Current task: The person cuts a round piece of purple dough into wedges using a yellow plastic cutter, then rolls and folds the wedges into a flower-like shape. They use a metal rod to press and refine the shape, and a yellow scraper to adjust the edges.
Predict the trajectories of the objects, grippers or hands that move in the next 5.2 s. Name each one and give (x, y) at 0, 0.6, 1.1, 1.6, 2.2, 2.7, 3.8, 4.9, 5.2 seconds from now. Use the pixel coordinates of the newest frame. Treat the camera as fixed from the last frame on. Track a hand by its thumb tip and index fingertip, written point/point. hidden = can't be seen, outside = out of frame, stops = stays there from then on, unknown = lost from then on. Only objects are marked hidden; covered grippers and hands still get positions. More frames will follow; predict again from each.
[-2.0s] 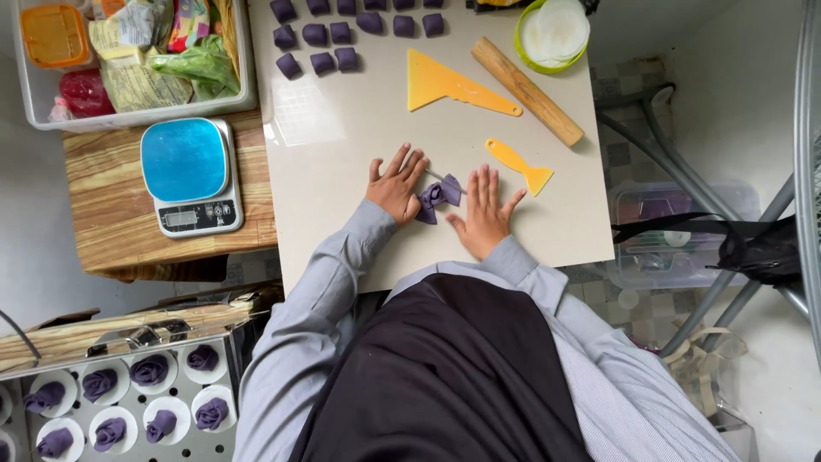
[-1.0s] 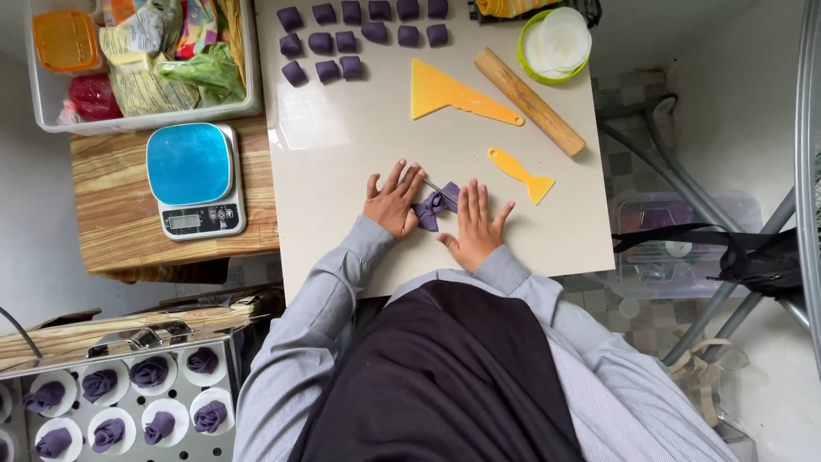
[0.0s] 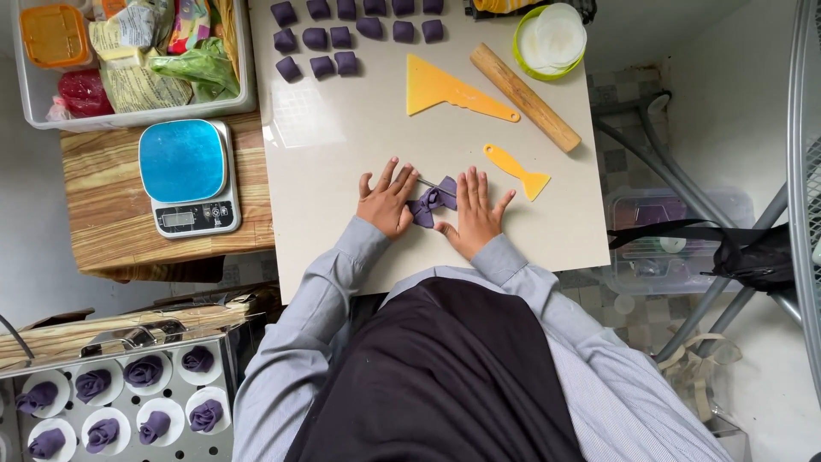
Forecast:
thin metal rod: (439, 189) (440, 186) (440, 175) (454, 196) (442, 190) (443, 190) (446, 195) (453, 198) (442, 196)
left hand: (406, 208)/(416, 170) (406, 203)/(418, 166) (417, 167)/(411, 169) (444, 234)/(442, 237) (442, 234)/(439, 231) (441, 234)/(444, 235) (414, 235)/(416, 229) (406, 237)/(409, 227) (406, 237)/(408, 225)
right hand: (430, 228)/(462, 176) (433, 215)/(466, 163) (458, 180)/(467, 176) (456, 176)/(457, 171) (438, 175)/(440, 163) (439, 175)/(438, 168) (436, 233)/(442, 174) (444, 236)/(447, 173) (427, 237)/(426, 167)

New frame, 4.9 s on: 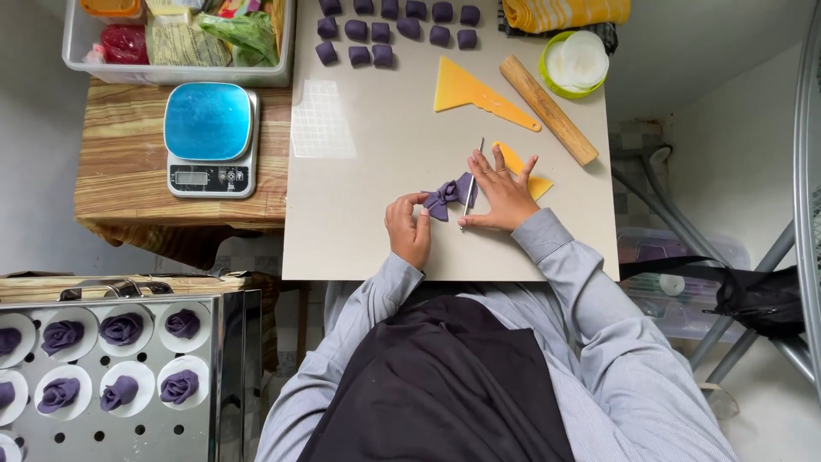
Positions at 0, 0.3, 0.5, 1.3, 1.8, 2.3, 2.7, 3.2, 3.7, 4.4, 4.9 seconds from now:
left hand: (423, 211)/(426, 201) (423, 211)/(427, 199) (423, 210)/(426, 199) (425, 208)/(427, 197) (423, 205)/(427, 196) (424, 203)/(428, 193) (422, 168)/(427, 160) (447, 160)/(450, 160) (444, 166)/(441, 163) stops
right hand: (458, 221)/(469, 160) (442, 219)/(450, 150) (450, 220)/(458, 154) (449, 218)/(461, 148) (456, 220)/(472, 152) (460, 224)/(470, 157) (467, 216)/(480, 207) (478, 222)/(487, 226) (487, 221)/(498, 226) (504, 199)/(513, 202) (495, 209)/(505, 212)

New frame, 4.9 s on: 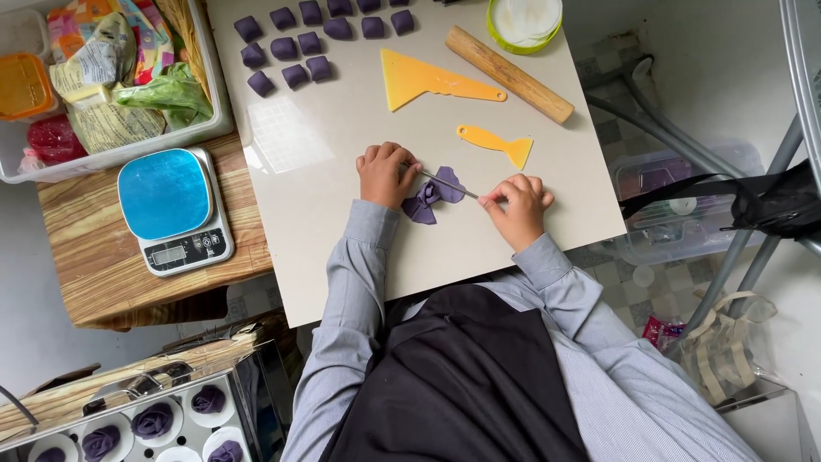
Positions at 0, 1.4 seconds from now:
thin metal rod: (455, 189) (443, 119)
small yellow scraper: (496, 144) (534, 139)
left hand: (418, 167)/(410, 168) (403, 152)/(400, 155)
right hand: (483, 201)/(493, 202) (522, 159)/(516, 157)

